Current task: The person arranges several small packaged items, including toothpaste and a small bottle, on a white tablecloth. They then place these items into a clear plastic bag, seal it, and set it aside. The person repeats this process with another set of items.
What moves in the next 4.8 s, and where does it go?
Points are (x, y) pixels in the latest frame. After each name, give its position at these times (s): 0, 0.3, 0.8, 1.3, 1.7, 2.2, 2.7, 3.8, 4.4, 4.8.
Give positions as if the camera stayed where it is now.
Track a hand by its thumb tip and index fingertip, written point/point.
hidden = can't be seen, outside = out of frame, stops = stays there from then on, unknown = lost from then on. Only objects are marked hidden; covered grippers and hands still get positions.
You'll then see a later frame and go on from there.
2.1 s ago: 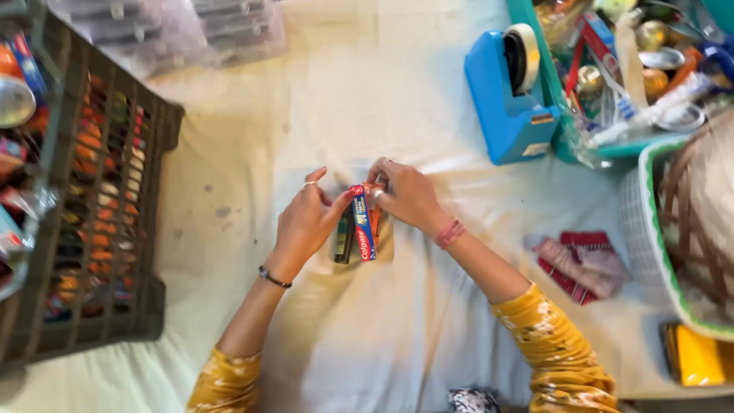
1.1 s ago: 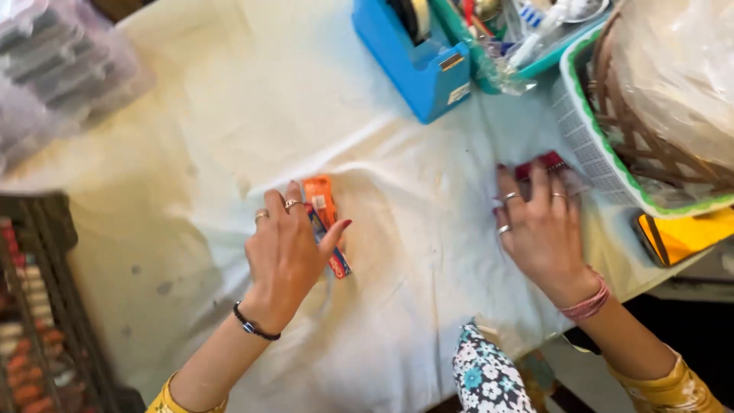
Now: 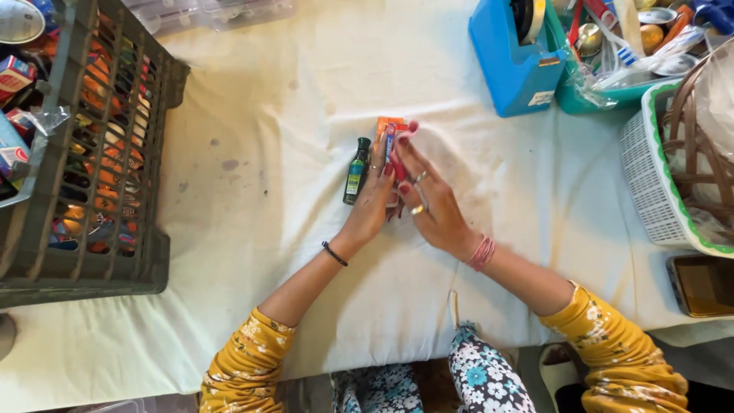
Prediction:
Colgate toothpaste box: (389, 161) (372, 152) (393, 172) (398, 193) (395, 195) (419, 193) (413, 177) (410, 172) (421, 182) (434, 171)
red and pink patterned cloth: (400, 161) (386, 163) (404, 168) (412, 152) (407, 149) (421, 150) (426, 143) (415, 164) (420, 161) (434, 159)
left hand: (389, 168)/(383, 136) (373, 164)/(385, 140) (396, 186)/(382, 148) (393, 187)/(396, 156) (382, 176)/(402, 173) (420, 210)/(418, 172) (418, 196)/(405, 162) (418, 207)/(405, 208) (401, 196)/(399, 212) (427, 204)/(414, 204)
right hand: (403, 184)/(399, 144) (396, 199)/(384, 179) (403, 200)/(405, 156) (415, 201)/(410, 148) (417, 191)/(404, 157) (441, 149)/(428, 146) (448, 152)/(438, 141) (428, 170)/(419, 153) (452, 152)/(447, 177) (451, 158)/(441, 158)

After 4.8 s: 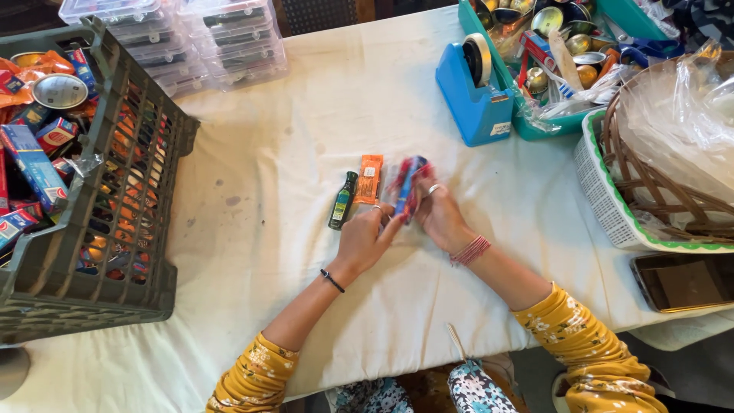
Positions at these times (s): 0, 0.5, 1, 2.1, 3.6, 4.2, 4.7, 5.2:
Colgate toothpaste box: (408, 189) (407, 182) (416, 191) (409, 192) (371, 160) (386, 136) (388, 164) (286, 157)
red and pink patterned cloth: (408, 180) (403, 178) (425, 170) (428, 163) (384, 175) (382, 157) (413, 144) (419, 146)
left hand: (403, 218)/(393, 220) (392, 212)/(392, 226) (393, 210)/(398, 226) (391, 214)/(390, 228) (351, 157)/(359, 143) (378, 170)/(373, 149) (380, 185)/(381, 161) (280, 162)/(268, 153)
right hand: (423, 177)/(413, 178) (424, 174)/(417, 192) (447, 164)/(427, 157) (448, 150)/(425, 147) (383, 156)/(371, 174) (393, 144)/(379, 144) (419, 129)/(408, 140) (431, 140)/(421, 136)

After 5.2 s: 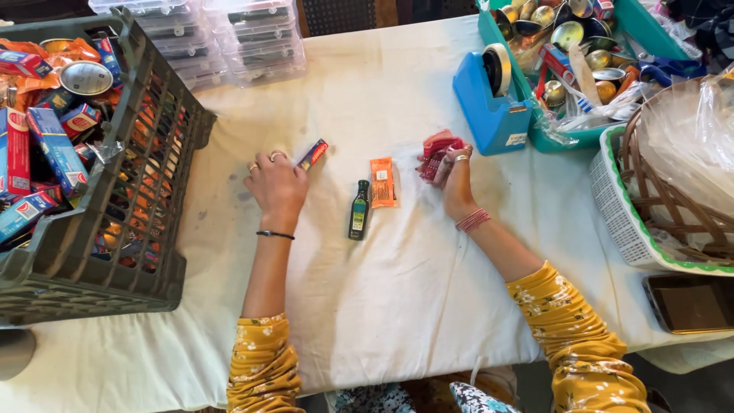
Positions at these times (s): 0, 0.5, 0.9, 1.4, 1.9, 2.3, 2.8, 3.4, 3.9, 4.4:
small dark green bottle: (359, 211) (370, 194) (412, 177) (431, 195) (439, 202) (418, 217) (436, 221) (423, 212) (394, 183) (389, 199)
red and pink patterned cloth: (438, 155) (436, 154) (406, 159) (422, 158) (424, 153) (401, 182) (409, 180) (405, 182) (401, 184) (408, 183)
left hand: (297, 163)/(287, 154) (374, 207)/(357, 193) (405, 191)/(399, 170) (421, 201)/(414, 174) (445, 220)/(417, 166) (432, 214)/(382, 153) (439, 232)/(408, 166) (430, 221)/(395, 160) (404, 206)/(372, 142) (418, 215)/(389, 157)
right hand: (451, 149)/(440, 145) (437, 151)/(440, 143) (419, 163)/(415, 142) (431, 151)/(418, 150) (433, 151)/(421, 157) (398, 182)/(384, 182) (410, 166)/(395, 173) (410, 164)/(394, 173) (398, 171)/(386, 176) (408, 161)/(391, 175)

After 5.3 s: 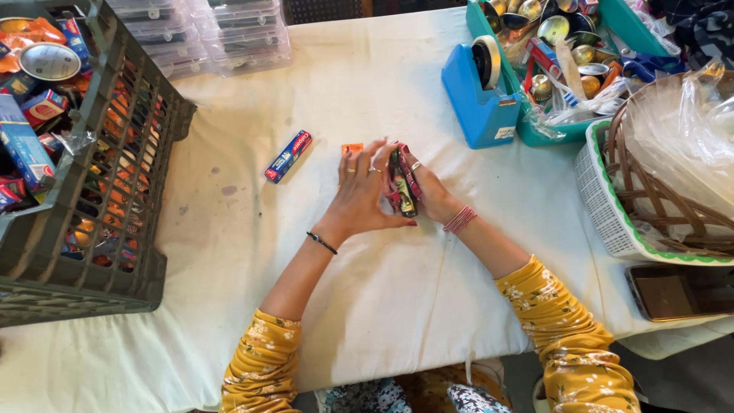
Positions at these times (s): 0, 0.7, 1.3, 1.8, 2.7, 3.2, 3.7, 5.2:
small dark green bottle: (403, 187) (408, 194) (409, 193) (406, 193) (405, 167) (388, 176) (398, 184) (397, 167)
red and pink patterned cloth: (407, 176) (412, 180) (415, 178) (399, 166) (404, 171) (409, 164) (406, 157) (383, 159)
left hand: (414, 224)/(391, 143) (418, 229)/(402, 152) (422, 227)/(401, 155) (416, 223)/(393, 157) (403, 198)/(389, 172) (397, 196)/(383, 175) (399, 205)/(385, 188) (398, 194)/(383, 190)
right hand: (408, 151)/(385, 161) (416, 143)/(389, 154) (423, 140)/(387, 159) (408, 157)/(390, 164) (420, 147)/(411, 138) (427, 144)/(423, 148) (414, 162)/(400, 143) (410, 157)/(393, 153)

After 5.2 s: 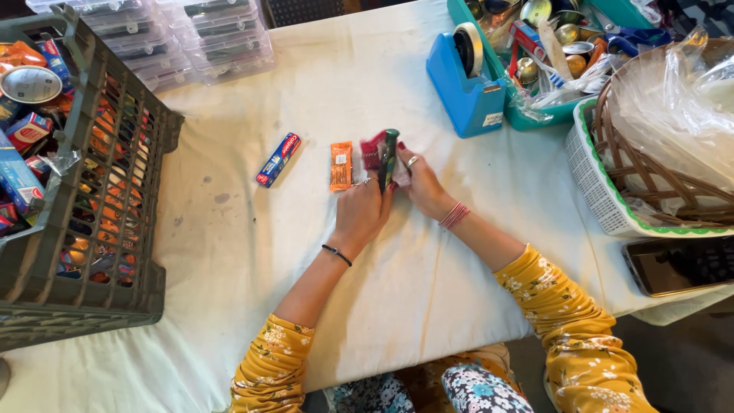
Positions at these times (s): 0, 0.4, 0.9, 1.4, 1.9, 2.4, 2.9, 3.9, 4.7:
small dark green bottle: (388, 159) (399, 151) (382, 175) (382, 182) (362, 164) (378, 162) (362, 146) (259, 157) (259, 157)
orange sachet: (341, 166) (341, 166) (341, 166) (341, 166) (341, 166) (341, 166) (341, 166) (360, 158) (346, 185)
red and pink patterned cloth: (374, 153) (390, 143) (374, 159) (382, 165) (381, 181) (396, 148) (405, 144) (363, 153) (355, 156)
left hand: (391, 187)/(375, 184) (404, 187)/(371, 163) (405, 199)/(358, 138) (399, 195)/(372, 148) (397, 192)/(361, 148) (379, 176)/(362, 161) (356, 167)/(337, 162) (347, 158)/(350, 146) (311, 159)/(354, 152)
right hand: (401, 149)/(384, 146) (403, 137)/(390, 148) (377, 159)/(372, 173) (389, 169)/(370, 149) (375, 167)/(367, 170) (408, 137)/(402, 152) (417, 133)/(417, 147) (371, 179)/(365, 150) (357, 204)/(351, 158)

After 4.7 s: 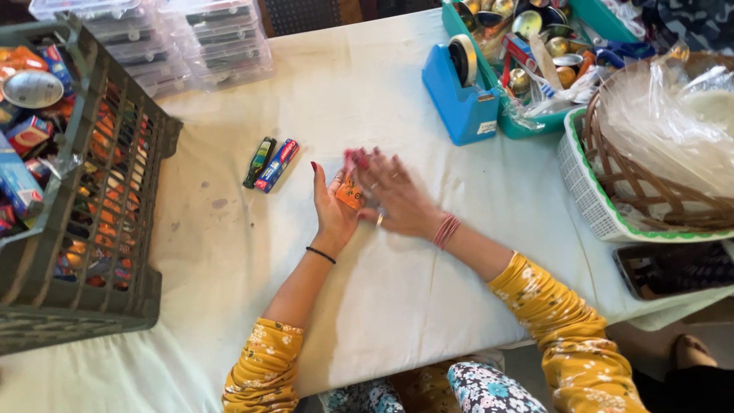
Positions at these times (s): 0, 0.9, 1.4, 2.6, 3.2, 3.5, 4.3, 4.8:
orange sachet: (351, 190) (348, 199) (346, 198) (349, 197) (356, 192) (358, 199) (386, 193) (348, 171)
red and pink patterned cloth: (357, 163) (358, 177) (356, 171) (347, 170) (366, 156) (357, 166) (395, 159) (376, 170)
left hand: (313, 166)/(354, 159) (314, 162)/(366, 164) (314, 161)/(363, 159) (319, 162)/(361, 157) (320, 164)/(360, 162) (331, 165)/(362, 159) (383, 188)/(380, 175) (350, 172)/(340, 170)
right hand: (357, 210)/(353, 164) (363, 201)/(362, 165) (369, 203)/(360, 175) (363, 214)/(345, 187) (379, 193)/(362, 163) (373, 196)/(351, 181) (395, 153)/(392, 156) (384, 177)/(375, 160)

